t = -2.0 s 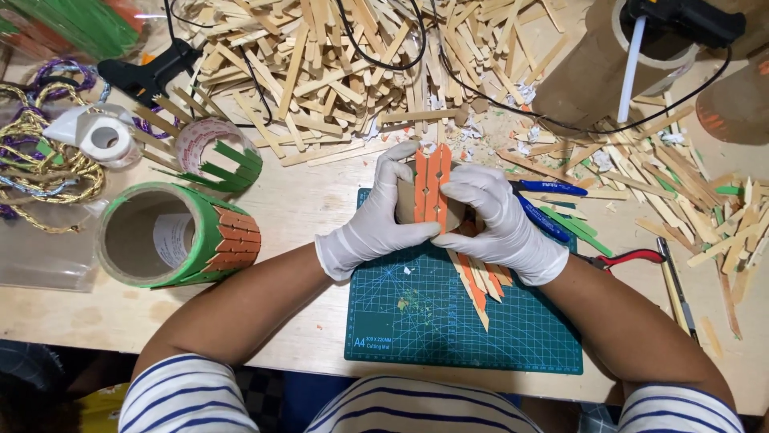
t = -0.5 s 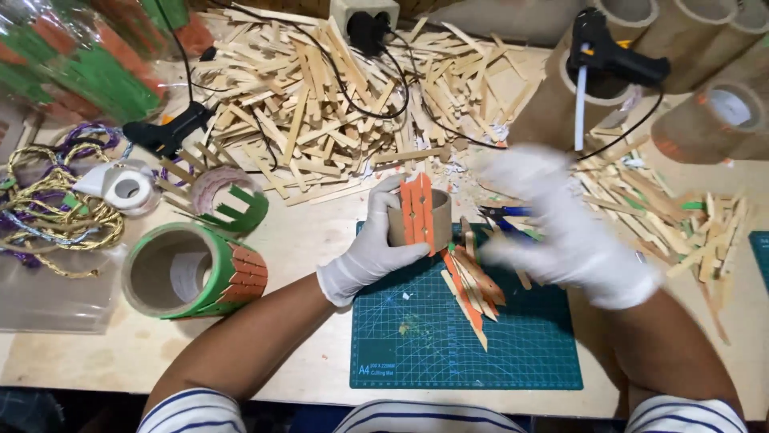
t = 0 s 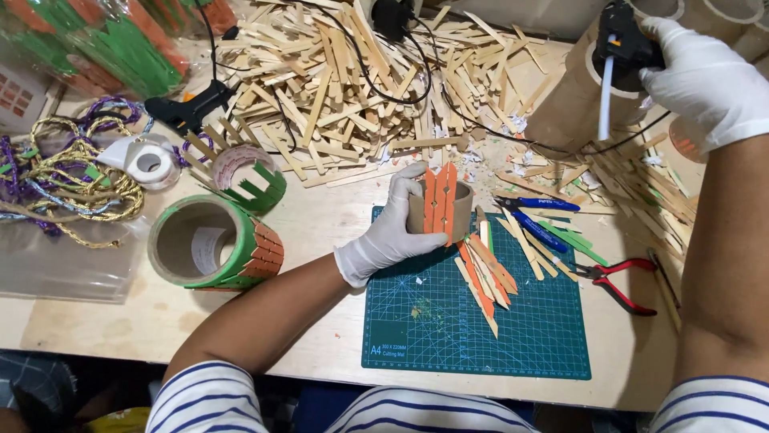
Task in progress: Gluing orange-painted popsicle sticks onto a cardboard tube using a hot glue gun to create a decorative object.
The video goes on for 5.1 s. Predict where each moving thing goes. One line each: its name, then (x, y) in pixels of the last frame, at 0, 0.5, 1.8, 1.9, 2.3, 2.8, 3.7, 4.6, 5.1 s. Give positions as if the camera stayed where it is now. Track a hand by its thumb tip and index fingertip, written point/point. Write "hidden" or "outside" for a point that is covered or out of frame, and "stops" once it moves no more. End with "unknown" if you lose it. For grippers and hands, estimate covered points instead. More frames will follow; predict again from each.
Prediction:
black hot glue gun: (627, 43) (628, 146) (516, 239) (516, 238) (515, 243) (508, 245) stops
right hand: (652, 74)/(639, 25) (645, 139)/(641, 132) (491, 251)/(487, 242) (490, 249)/(488, 238) (485, 259)/(485, 241) (480, 268)/(482, 250) (478, 271)/(479, 257) (482, 269)/(486, 255) (482, 270)/(487, 254)

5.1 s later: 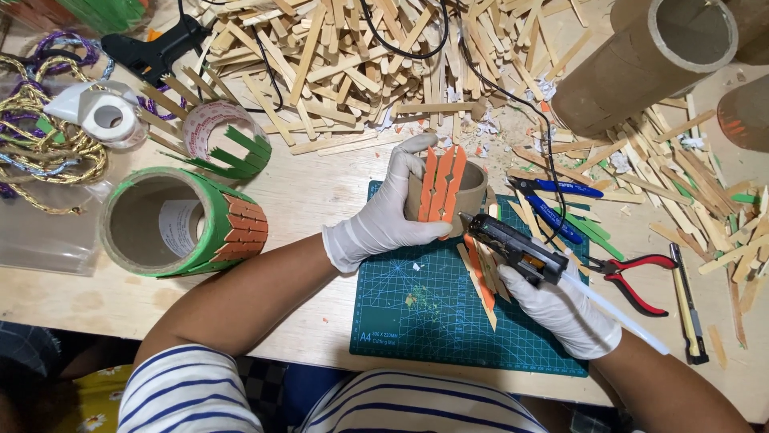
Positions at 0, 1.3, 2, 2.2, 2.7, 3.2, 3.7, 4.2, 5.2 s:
black hot glue gun: (517, 248) (722, 50) stops
orange notched popsicle stick: hidden (490, 241) (490, 241) (489, 242) (494, 244) (493, 255) (498, 241) (489, 245) (507, 248)
right hand: (484, 262)/(491, 244) (731, 112)/(706, 109) (500, 257)/(489, 231) (503, 259)/(492, 238) (510, 256)/(498, 235) (510, 251)/(492, 244) (511, 240)/(505, 236) (512, 237)/(505, 240) (511, 242)/(514, 218)

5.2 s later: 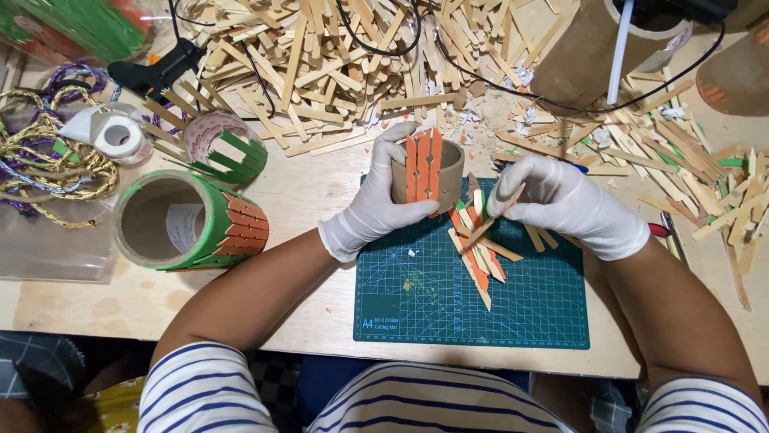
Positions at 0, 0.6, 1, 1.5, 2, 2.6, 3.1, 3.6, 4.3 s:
orange notched popsicle stick: (493, 219) (516, 227) (530, 231) (499, 218) (466, 203) (461, 188) stops
right hand: (500, 216)/(499, 192) (516, 204)/(496, 189) (527, 224)/(496, 212) (526, 194)/(519, 195) (481, 192)/(469, 183) (466, 178)/(463, 156) (455, 174)/(451, 147) (458, 177)/(446, 156) (463, 177)/(450, 166)

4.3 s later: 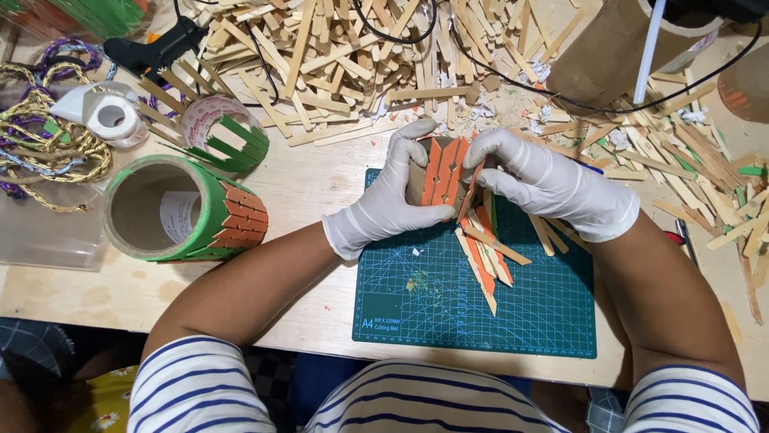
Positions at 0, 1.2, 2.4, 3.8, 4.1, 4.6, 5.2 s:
orange notched popsicle stick: (471, 190) (464, 179) stops
left hand: (455, 211)/(423, 165) (452, 207)/(420, 162) (452, 203)/(433, 142) (453, 209)/(424, 157) stops
right hand: (477, 175)/(463, 163) (469, 162)/(473, 118) (456, 220)/(464, 165) (454, 217)/(465, 167) (452, 215)/(462, 165) (459, 220)/(465, 170) (453, 214)/(465, 162)

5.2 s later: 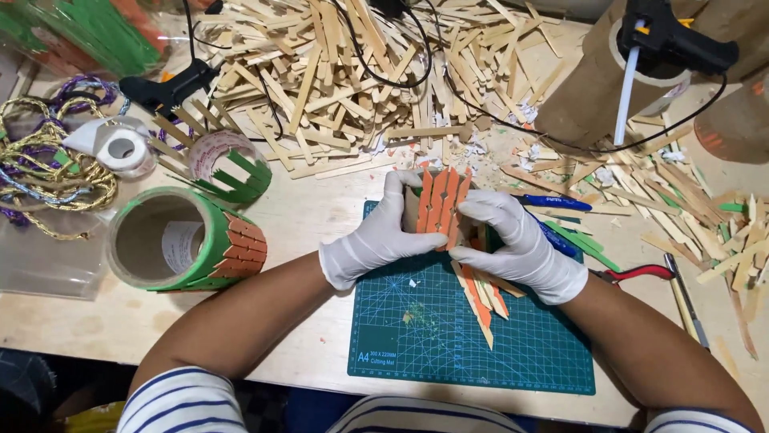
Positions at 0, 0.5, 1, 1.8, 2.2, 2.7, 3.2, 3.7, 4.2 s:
short cardboard tube with orange sticks: (440, 213) (439, 212) (440, 212) (441, 210) (438, 209) (435, 208) (435, 207) (435, 205) (433, 195)
orange notched popsicle stick: (459, 209) (459, 208) (459, 208) (458, 208) (456, 208) (454, 207) (453, 205) (452, 203) (444, 191)
right hand: (448, 248)/(459, 198) (445, 247)/(457, 199) (447, 248)/(456, 201) (446, 248)/(456, 201) (445, 247)/(454, 201) (442, 247)/(454, 199) (446, 251)/(450, 212) (446, 245)/(449, 209) (465, 250)/(471, 207)

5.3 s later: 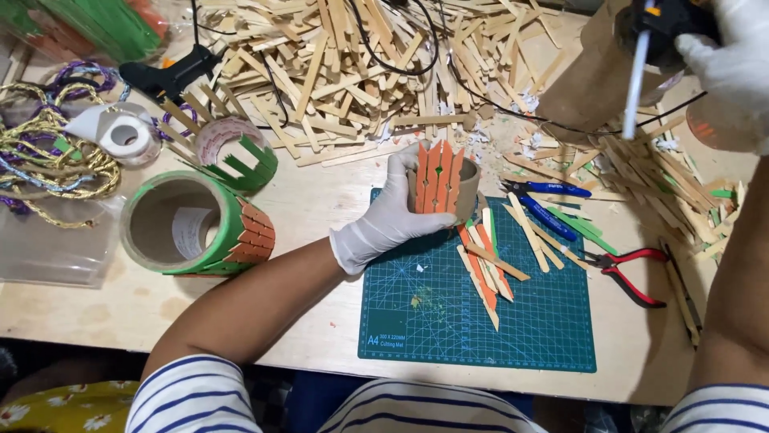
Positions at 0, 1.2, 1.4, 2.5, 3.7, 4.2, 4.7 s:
black hot glue gun: (673, 18) (523, 219) stops
left hand: (453, 221)/(426, 168) (455, 213)/(422, 166) (458, 215)/(427, 165) (456, 215)/(432, 160) (452, 213)/(423, 149) stops
right hand: (685, 36)/(683, 4) (500, 252)/(492, 226) (499, 254)/(487, 223) (497, 254)/(485, 217) (501, 246)/(486, 223) (497, 246)/(486, 221) (486, 237)/(479, 212)

